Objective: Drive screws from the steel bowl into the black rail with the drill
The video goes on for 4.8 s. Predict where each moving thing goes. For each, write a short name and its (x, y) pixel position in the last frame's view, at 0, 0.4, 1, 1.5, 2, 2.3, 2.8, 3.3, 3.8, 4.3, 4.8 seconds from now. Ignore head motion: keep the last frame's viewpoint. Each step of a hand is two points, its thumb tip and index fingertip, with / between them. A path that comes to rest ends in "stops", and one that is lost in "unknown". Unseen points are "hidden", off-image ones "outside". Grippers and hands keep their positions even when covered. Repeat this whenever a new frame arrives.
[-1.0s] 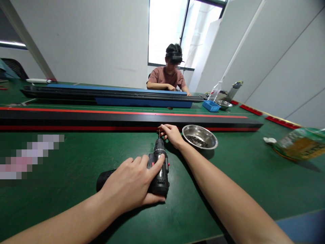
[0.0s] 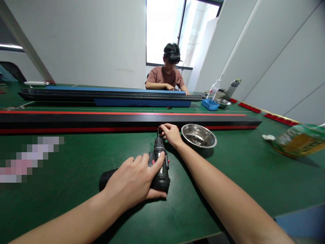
small dark screw: hidden hidden hidden hidden hidden hidden (193, 134) (193, 133) (193, 131) (184, 124) (159, 130)
right hand: (161, 126)/(158, 129) (160, 127)/(158, 129) (161, 124)/(159, 125) (190, 127)/(188, 134) (197, 143)/(191, 139) (196, 142)/(192, 142) (196, 138)/(191, 136) (197, 135)/(192, 133) (196, 134)/(191, 132) (187, 127)/(184, 125) (162, 130)/(159, 129)

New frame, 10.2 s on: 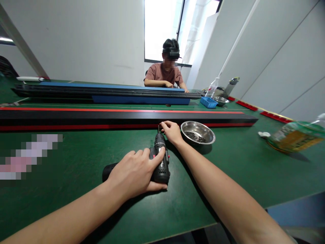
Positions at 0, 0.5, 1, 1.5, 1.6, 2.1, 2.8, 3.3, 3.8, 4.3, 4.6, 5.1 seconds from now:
right hand: (161, 123)/(159, 126) (160, 124)/(157, 127) (160, 124)/(157, 126) (189, 121)/(187, 129) (189, 123)/(188, 129) (188, 140)/(187, 138) (187, 129)/(189, 136) (188, 126)/(187, 131) (187, 126)/(188, 134) (189, 125)/(188, 131) (188, 127)/(187, 132) (187, 138)/(187, 138)

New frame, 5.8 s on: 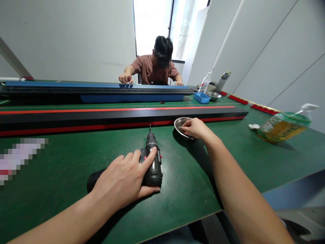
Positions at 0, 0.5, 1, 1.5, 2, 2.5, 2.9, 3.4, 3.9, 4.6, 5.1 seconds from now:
small dark screw: (181, 127) (181, 127) (181, 127) (180, 127) (180, 128) (181, 127) (180, 122) (151, 124) stops
left hand: (157, 185)/(156, 149) (156, 187)/(169, 172) (142, 182)/(165, 174) (137, 172)/(158, 164) (136, 168)/(157, 161) (137, 164)/(147, 168) (160, 178)/(153, 148) (159, 188)/(154, 151) stops
right hand: (183, 130)/(182, 131) (182, 130)/(181, 129) (182, 129)/(181, 129) (182, 130)/(180, 129) (182, 130)/(181, 131) (182, 130)/(181, 129) (181, 124)/(180, 124) (152, 123)/(151, 124) (151, 123)/(150, 126) (154, 120)/(151, 127) (154, 119)/(150, 127)

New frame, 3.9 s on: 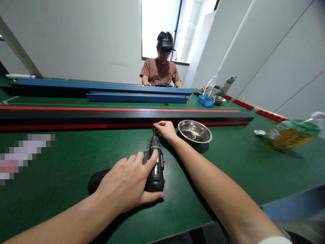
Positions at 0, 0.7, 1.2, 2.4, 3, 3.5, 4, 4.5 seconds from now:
left hand: (162, 192)/(157, 152) (162, 191)/(157, 152) (162, 191)/(157, 152) (162, 190)/(157, 152) (162, 188)/(156, 151) (163, 184)/(156, 149) stops

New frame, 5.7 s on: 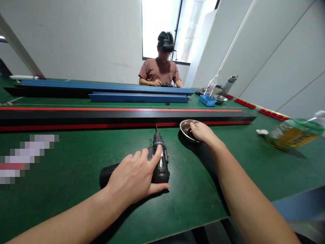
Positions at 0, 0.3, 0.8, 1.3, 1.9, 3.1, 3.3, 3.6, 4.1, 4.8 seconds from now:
small dark screw: hidden hidden hidden hidden (189, 120) (168, 121) (159, 124) stops
left hand: (168, 183)/(161, 147) (169, 184)/(161, 147) (168, 184)/(161, 147) (168, 184)/(161, 148) (168, 184)/(161, 148) (166, 188)/(162, 149) stops
right hand: (190, 123)/(189, 129) (190, 123)/(189, 129) (188, 124)/(189, 130) (187, 124)/(187, 132) (189, 120)/(187, 125) (168, 121)/(171, 118) (160, 123)/(161, 121) (157, 123)/(159, 122) (157, 122)/(157, 123) (160, 121)/(157, 123)

